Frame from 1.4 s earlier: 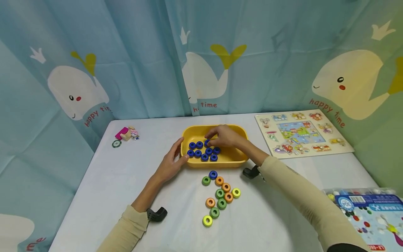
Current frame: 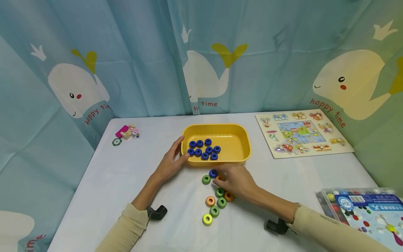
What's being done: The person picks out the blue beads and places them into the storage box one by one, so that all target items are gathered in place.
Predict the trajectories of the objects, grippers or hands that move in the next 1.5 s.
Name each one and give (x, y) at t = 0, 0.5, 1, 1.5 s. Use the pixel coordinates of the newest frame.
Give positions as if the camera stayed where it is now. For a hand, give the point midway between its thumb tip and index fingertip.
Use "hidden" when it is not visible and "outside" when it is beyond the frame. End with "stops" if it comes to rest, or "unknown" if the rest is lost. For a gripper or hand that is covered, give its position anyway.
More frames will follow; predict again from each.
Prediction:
blue ring bead: (213, 174) (213, 174) (213, 176) (213, 156)
right hand: (220, 177) (219, 176) (219, 178) (220, 159)

